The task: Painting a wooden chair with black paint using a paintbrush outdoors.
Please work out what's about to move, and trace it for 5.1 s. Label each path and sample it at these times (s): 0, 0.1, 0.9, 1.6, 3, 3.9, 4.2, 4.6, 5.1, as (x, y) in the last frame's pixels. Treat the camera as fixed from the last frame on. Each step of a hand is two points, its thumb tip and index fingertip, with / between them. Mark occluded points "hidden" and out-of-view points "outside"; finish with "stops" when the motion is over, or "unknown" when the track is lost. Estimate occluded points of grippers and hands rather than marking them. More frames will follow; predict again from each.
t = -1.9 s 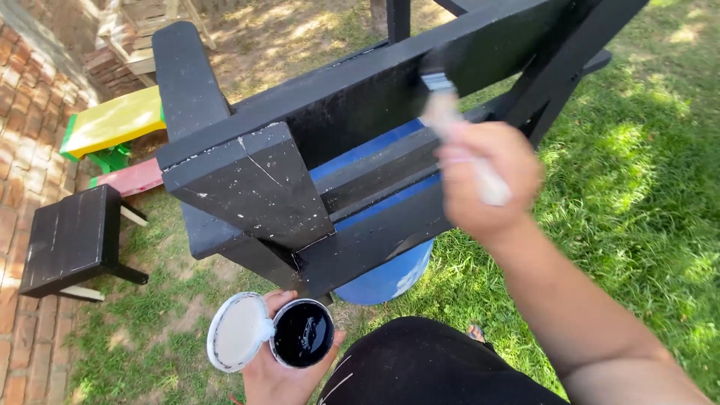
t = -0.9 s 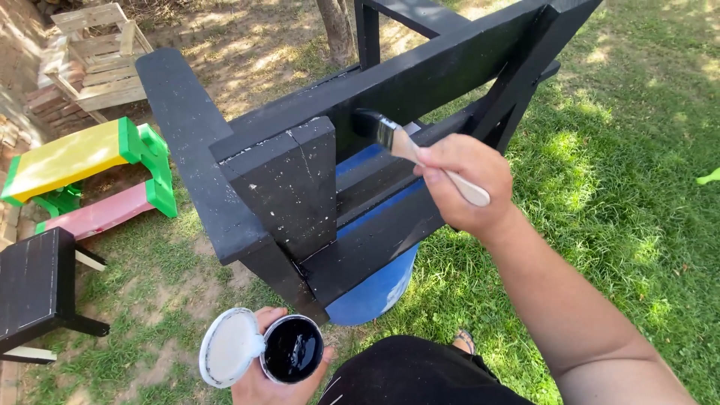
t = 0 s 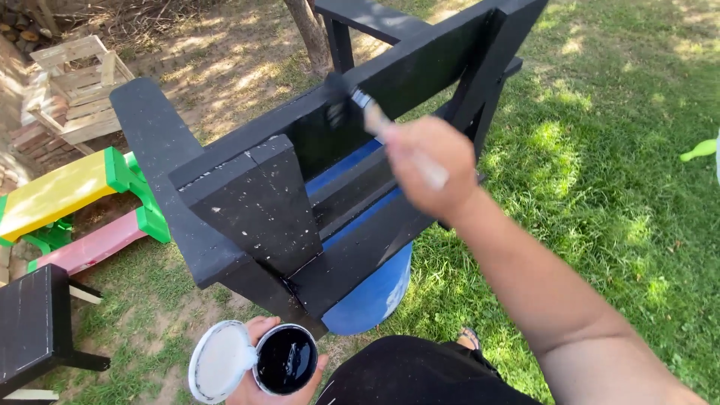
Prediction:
paintbrush with pale handle: (382, 126) (409, 105) (436, 84) (408, 106) (530, 173) (651, 144) (667, 114) (648, 121) (587, 145)
black paint jar with white flip lid: (283, 360) (283, 361) (284, 355) (281, 351) (346, 334) (480, 217) (503, 201) (511, 197) (531, 166)
left hand: (326, 354)/(276, 322) (326, 354)/(277, 320) (325, 355)/(278, 316) (325, 352)/(278, 319) (379, 340)/(339, 298) (501, 225)/(473, 191) (525, 204)/(497, 182) (526, 197)/(496, 176) (525, 164)/(510, 148)
right hand: (392, 149)/(397, 162) (419, 123)/(414, 115) (445, 99)/(444, 86) (420, 120)/(420, 105) (550, 195)/(544, 182) (698, 163)/(675, 143) (705, 128)/(694, 117) (699, 116)/(663, 113) (600, 157)/(584, 145)

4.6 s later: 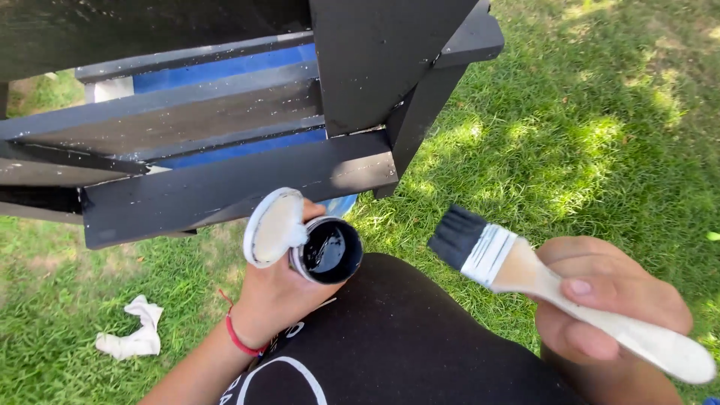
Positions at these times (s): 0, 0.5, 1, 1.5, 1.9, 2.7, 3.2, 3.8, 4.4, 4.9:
paintbrush with pale handle: (544, 283) (419, 268) (455, 229) (489, 147) (405, 142) (382, 123) (380, 155) (374, 156) (400, 125) (372, 158)
black paint jar with white flip lid: (326, 251) (359, 234) (348, 221) (318, 218) (261, 228) (227, 242) (212, 246) (206, 249) stops
left hand: (352, 259)/(325, 212) (356, 226)/(350, 190) (369, 228)/(337, 180) (352, 232)/(319, 184) (293, 251)/(265, 196) (258, 268)/(234, 207) (243, 268)/(219, 212) (238, 270)/(215, 218) stops
right hand: (599, 345)/(578, 285) (413, 300)/(415, 265) (513, 247)/(475, 216) (497, 217)/(510, 173) (399, 175)/(400, 149) (387, 151)/(373, 129) (385, 177)/(379, 156) (369, 160)/(364, 156) (396, 157)/(389, 135) (373, 175)/(361, 161)

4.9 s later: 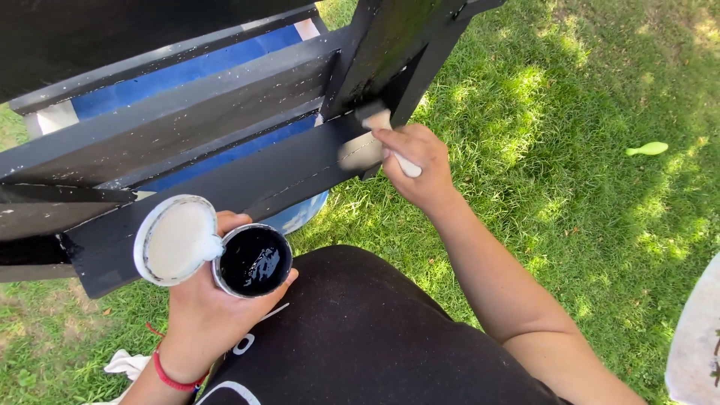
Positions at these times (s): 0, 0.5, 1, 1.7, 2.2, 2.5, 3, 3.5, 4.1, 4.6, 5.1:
paintbrush with pale handle: (384, 132) (468, 70) (422, 128) (389, 118) (574, 40) (485, 77) (601, 23) (519, 20) (462, 47) (414, 52) outside
black paint jar with white flip lid: (252, 261) (253, 258) (253, 256) (259, 255) (259, 254) (254, 250) (252, 250) (257, 247) (249, 250) stops
left hand: (289, 276)/(249, 224) (288, 274)/(251, 222) (287, 271)/(250, 222) (292, 269)/(259, 222) (293, 275)/(260, 221) (295, 270)/(254, 218) (289, 268)/(258, 218) (295, 264)/(263, 216) (289, 270)/(250, 218) (289, 271)/(247, 217) (286, 274)/(245, 221)
right hand: (385, 148)/(376, 136) (467, 121)/(453, 96) (439, 160)/(428, 141) (395, 138)/(385, 121) (591, 103)/(586, 45) (490, 126)/(468, 111) (616, 99)/(617, 47) (512, 72)/(495, 85) (472, 118)/(470, 131) (427, 98)/(411, 70) outside

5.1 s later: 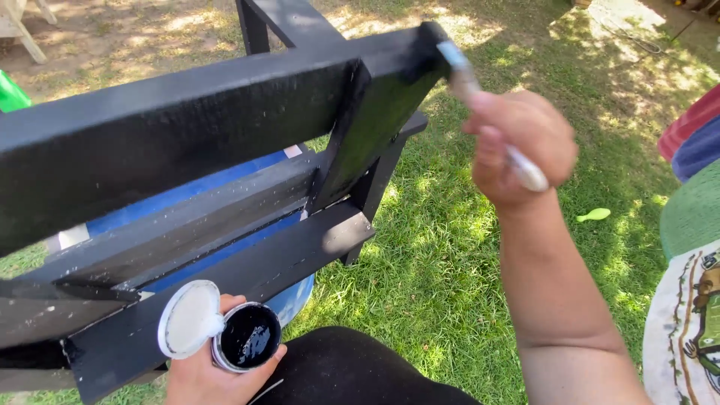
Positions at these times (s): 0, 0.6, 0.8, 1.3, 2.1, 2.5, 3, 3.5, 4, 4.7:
paintbrush with pale handle: (472, 97) (474, 117) (410, 166) (381, 223) (365, 223) (371, 217) (389, 189) (370, 208) (391, 180) (375, 195)
black paint jar with white flip lid: (246, 336) (237, 341) (235, 350) (233, 368) (261, 373) (250, 376) (255, 371) (258, 369) (260, 371) (266, 369)
left hand: (283, 355)/(246, 307) (274, 354)/(237, 309) (273, 359)/(234, 316) (274, 372)/(233, 333) (297, 380)/(262, 339) (287, 382)/(251, 343) (289, 377)/(256, 342) (291, 382)/(261, 341) (292, 388)/(260, 344) (297, 380)/(272, 343)
right hand: (494, 129)/(470, 118) (480, 145)/(467, 134) (409, 191)/(405, 174) (385, 241)/(377, 230) (377, 235)/(374, 220) (376, 226)/(365, 225) (394, 205)/(382, 205) (377, 217)/(365, 224) (399, 191)/(385, 198) (381, 210)/(367, 217)

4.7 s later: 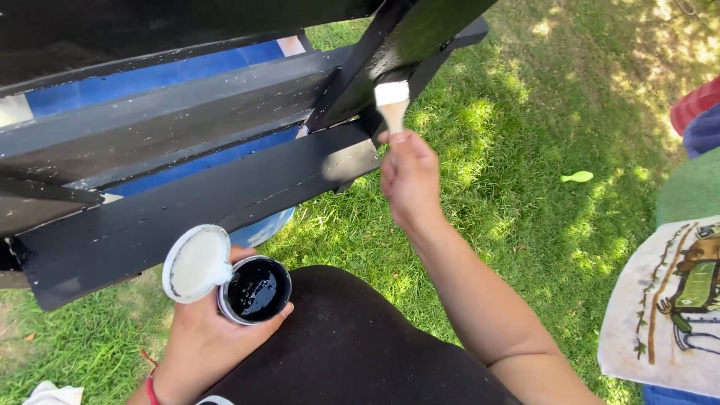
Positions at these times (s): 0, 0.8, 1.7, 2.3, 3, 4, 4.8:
paintbrush with pale handle: (394, 116) (448, 84) (354, 147) (375, 188) (346, 295) (343, 264) (320, 162)
black paint jar with white flip lid: (254, 290) (243, 285) (237, 287) (217, 287) (249, 235) (236, 223) (175, 280)
left hand: (286, 304)/(261, 264) (276, 299)/(252, 262) (270, 302)/(245, 264) (245, 297)/(219, 257) (249, 238)/(231, 198) (243, 231)/(219, 184) (190, 299)/(172, 237)
right hand: (397, 135)/(380, 140) (449, 119)/(429, 121) (364, 155)/(344, 160) (382, 234)/(382, 220) (377, 384)/(407, 305) (365, 334)/(381, 283) (313, 176)/(316, 181)

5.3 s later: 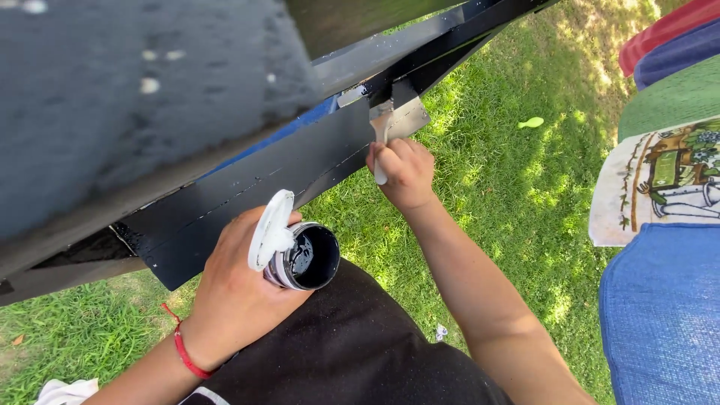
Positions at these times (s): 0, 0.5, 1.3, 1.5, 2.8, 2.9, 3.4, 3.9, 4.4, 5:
paintbrush with pale handle: (381, 128) (395, 115) (417, 96) (486, 71) (590, 22) outside (627, 3) (592, 36) hidden hidden
black paint jar with white flip lid: (304, 256) (300, 264) (300, 274) (300, 274) (299, 268) (298, 268) (293, 272) (279, 280) (257, 289) (246, 296)
left hand: (313, 270)/(296, 215) (311, 275)/(295, 224) (310, 291)/(301, 238) (306, 292)/(301, 240) (304, 291)/(270, 272) (303, 294)/(282, 251) (296, 296)/(289, 239) (284, 299)/(280, 242) (266, 308)/(252, 252) (257, 315)/(240, 257)
right hand: (376, 141)/(388, 164) (390, 129)/(388, 143) (417, 121)/(408, 123) (479, 81)/(474, 115) (580, 45)/(568, 80) outside/(642, 49) (608, 18)/(602, 64) (575, 54)/(575, 96) (420, 122)/(415, 118) (393, 162)/(392, 161)

